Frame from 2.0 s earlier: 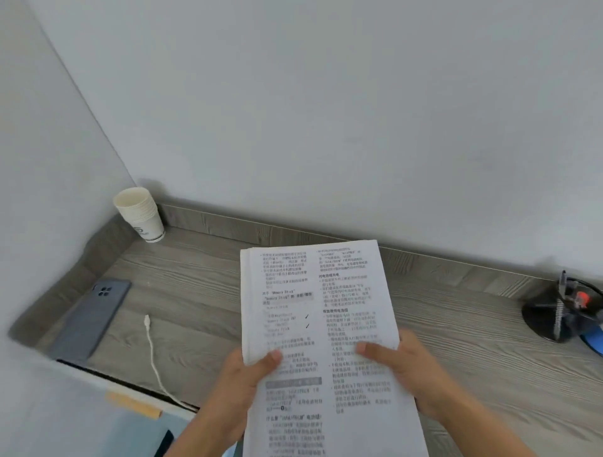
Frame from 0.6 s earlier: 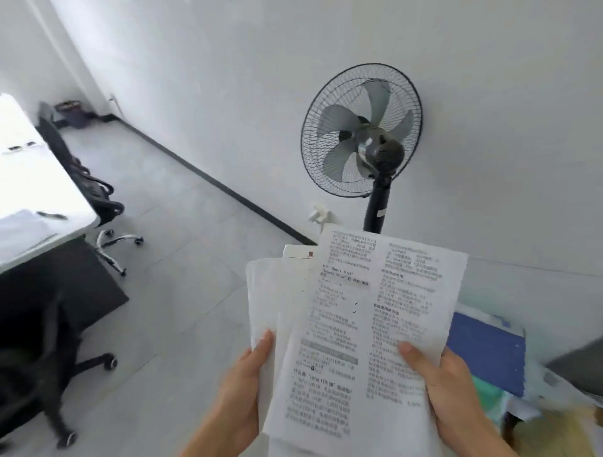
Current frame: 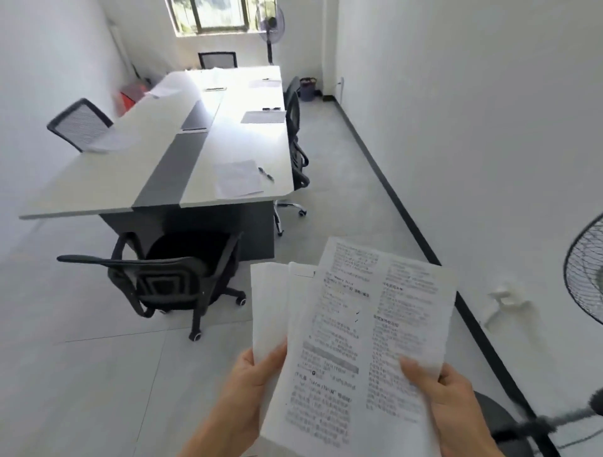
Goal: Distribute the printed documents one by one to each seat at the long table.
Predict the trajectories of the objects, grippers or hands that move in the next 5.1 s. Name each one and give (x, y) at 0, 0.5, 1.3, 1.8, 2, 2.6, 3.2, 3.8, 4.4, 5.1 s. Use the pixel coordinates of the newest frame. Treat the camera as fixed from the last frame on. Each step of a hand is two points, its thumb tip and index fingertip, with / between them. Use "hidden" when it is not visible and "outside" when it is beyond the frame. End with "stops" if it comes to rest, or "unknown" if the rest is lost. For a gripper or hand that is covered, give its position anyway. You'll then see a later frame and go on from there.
stack of printed documents: (330, 358) (260, 277) (180, 196) (148, 168) (127, 168) (104, 171) (152, 158) (237, 132) (310, 129) (334, 104)
two-column printed handout: (363, 351) (298, 262) (223, 196) (187, 175) (180, 175) (175, 186) (181, 175) stops
printed handout with gray chart: hidden hidden hidden hidden hidden hidden hidden (240, 113) (317, 110) (341, 85)
left hand: (296, 349)/(303, 350) (224, 276)/(239, 283) (156, 184)/(168, 188) (124, 163)/(132, 164) (104, 164)/(111, 169) (86, 169)/(95, 175) (122, 146)/(132, 149) (213, 111)/(226, 130) (289, 118)/(296, 124) (320, 91)/(326, 106)
right hand: (399, 364)/(394, 356) (317, 260)/(311, 257) (234, 189)/(230, 193) (199, 160)/(198, 164) (189, 164)/(191, 168) (186, 180)/(189, 183) (174, 149)/(168, 163) (265, 134)/(263, 134) (341, 128)/(340, 127) (358, 100)/(355, 104)

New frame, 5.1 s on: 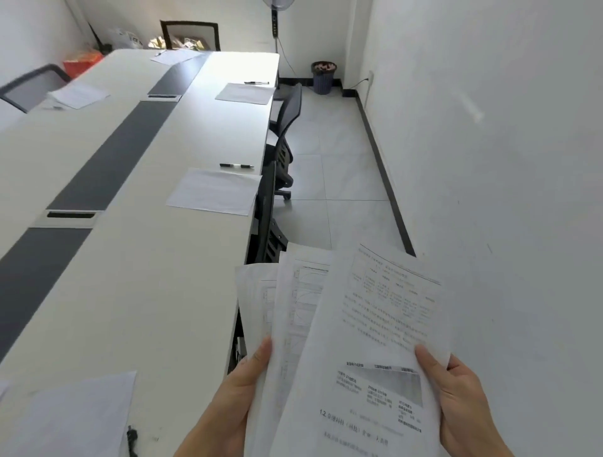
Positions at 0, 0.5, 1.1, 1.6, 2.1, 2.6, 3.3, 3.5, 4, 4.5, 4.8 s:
stack of printed documents: (334, 358) (338, 263) (253, 182) (214, 161) (183, 204) (141, 247) (233, 146) (278, 123) (331, 93) (312, 66) (302, 63)
printed handout with gray chart: (367, 356) (353, 273) (281, 194) (233, 178) (207, 223) (201, 250) (174, 254) stops
printed handout with English text: hidden hidden hidden hidden hidden hidden hidden hidden (342, 64) (318, 38) (307, 39)
left hand: (285, 346)/(306, 351) (295, 260)/(305, 263) (212, 177)/(225, 183) (187, 161)/(196, 167) (151, 197)/(155, 210) (101, 257)/(96, 264) (195, 144)/(203, 146) (254, 122)/(253, 123) (305, 86)/(316, 94) (289, 59)/(302, 67) (280, 54)/(291, 61)
right hand: (418, 351)/(405, 341) (386, 247)/(384, 243) (299, 164)/(296, 165) (245, 141)/(243, 145) (205, 174)/(198, 176) (200, 211)/(196, 213) (246, 139)/(244, 152) (293, 118)/(291, 122) (347, 91)/(350, 86) (327, 64)/(330, 60) (317, 61)/(318, 62)

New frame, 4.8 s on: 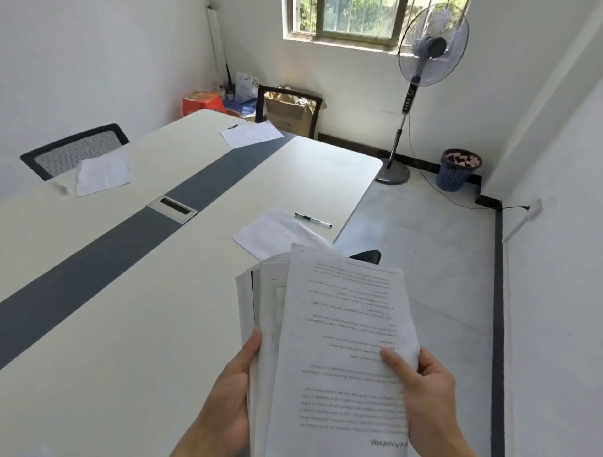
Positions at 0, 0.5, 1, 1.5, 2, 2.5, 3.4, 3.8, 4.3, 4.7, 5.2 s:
stack of printed documents: (328, 356) (308, 281) (190, 281) (120, 317) (147, 320) (307, 236) (464, 167) (466, 124) (457, 97) (415, 90) (366, 84)
printed handout with English text: (344, 356) (313, 290) (244, 302) (244, 296) (253, 289) (231, 281) stops
printed handout with lengthwise text: hidden hidden hidden hidden hidden hidden (484, 145) (484, 106) (471, 83) (426, 80) (380, 72)
left hand: (266, 332)/(300, 341) (267, 266)/(282, 272) (173, 266)/(183, 280) (66, 308)/(83, 310) (97, 313)/(114, 310) (267, 220)/(274, 222) (435, 150)/(439, 159) (461, 97)/(453, 117) (455, 81)/(451, 93) (404, 81)/(406, 80) (356, 76)/(354, 76)
right hand: (380, 354)/(385, 348) (342, 267)/(341, 263) (280, 276)/(269, 280) (262, 281)/(258, 278) (259, 265)/(267, 249) (344, 227)/(330, 240) (491, 164)/(487, 166) (494, 129)/(488, 132) (475, 98)/(466, 105) (432, 90)/(428, 94) (386, 81)/(379, 90)

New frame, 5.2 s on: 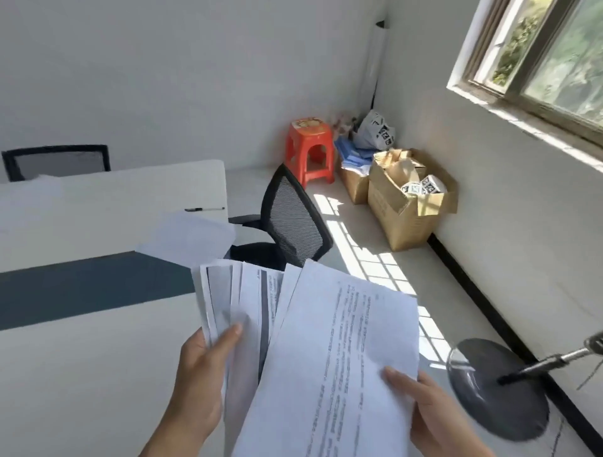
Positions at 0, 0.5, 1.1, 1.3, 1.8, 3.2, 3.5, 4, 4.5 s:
stack of printed documents: (283, 353) (234, 266) (128, 310) (106, 326) (103, 319) (322, 126) (300, 105) (253, 90) (215, 97)
printed handout with lengthwise text: (334, 363) (316, 265) (217, 258) (189, 270) (179, 288) (168, 254) stops
printed handout with Chinese text: hidden hidden hidden hidden hidden (328, 149) (308, 128) (257, 119) (220, 124)
left hand: (239, 326)/(250, 315) (235, 270)/(237, 262) (92, 315)/(90, 305) (54, 343)/(53, 337) (77, 327)/(84, 319) (296, 117)/(301, 121) (275, 87)/(282, 98) (234, 80)/(244, 86) (203, 95)/(198, 95)
right hand: (375, 382)/(366, 369) (343, 250)/(336, 248) (229, 231)/(220, 231) (202, 252)/(196, 250) (186, 258)/(184, 247) (339, 122)/(338, 123) (315, 103)/(314, 107) (268, 93)/(264, 95) (225, 91)/(219, 97)

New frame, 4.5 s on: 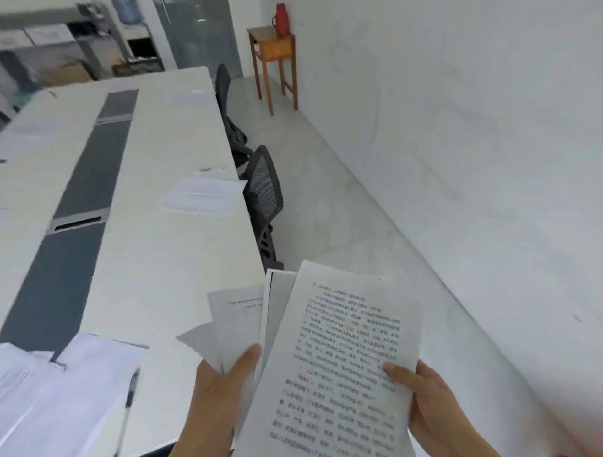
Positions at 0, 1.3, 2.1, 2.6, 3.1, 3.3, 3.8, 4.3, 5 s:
stack of printed documents: (311, 363) (181, 294) (205, 224) (273, 150) (314, 123) (309, 116) (286, 90) (265, 90) (232, 77)
printed handout with Chinese text: (334, 367) (226, 244) (207, 244) (196, 244) (196, 244) (196, 244) hidden hidden hidden
left hand: (255, 345)/(253, 333) (163, 241)/(153, 248) (162, 196)/(159, 191) (247, 121)/(249, 126) (294, 97)/(293, 98) (290, 88)/(290, 92) (267, 64)/(268, 68) (257, 60)/(256, 65) (228, 53)/(226, 50)
right hand: (384, 372)/(375, 350) (239, 212)/(230, 209) (203, 182)/(200, 191) (285, 114)/(282, 113) (328, 86)/(326, 85) (323, 80)/(320, 79) (297, 57)/(294, 58) (274, 61)/(270, 62) (240, 51)/(234, 51)

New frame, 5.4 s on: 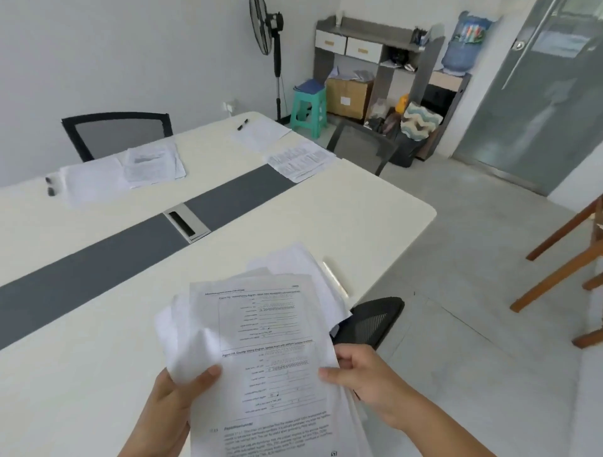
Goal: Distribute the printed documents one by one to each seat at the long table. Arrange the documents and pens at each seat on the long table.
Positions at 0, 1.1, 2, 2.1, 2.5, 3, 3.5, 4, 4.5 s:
stack of printed documents: (264, 367) (229, 340) (229, 340) (229, 340) (229, 340) (229, 338) (233, 340) (200, 296) (216, 302)
white pen: (334, 280) (334, 280) (311, 251) (304, 262) (287, 271) stops
left hand: (220, 374)/(230, 356) (264, 356)/(263, 346) (334, 310)/(320, 294) (330, 309)/(316, 294) (310, 325)/(299, 305) (238, 340)/(217, 333) (230, 373)/(205, 360) (180, 314)/(166, 305) (200, 327)/(192, 318)
right hand: (319, 372)/(313, 365) (313, 290)/(310, 287) (316, 260)/(311, 256) (309, 271)/(303, 267) (314, 285)/(306, 267) (278, 286)/(275, 278) (241, 311)/(237, 310) (230, 274)/(222, 268) (242, 297)/(233, 287)

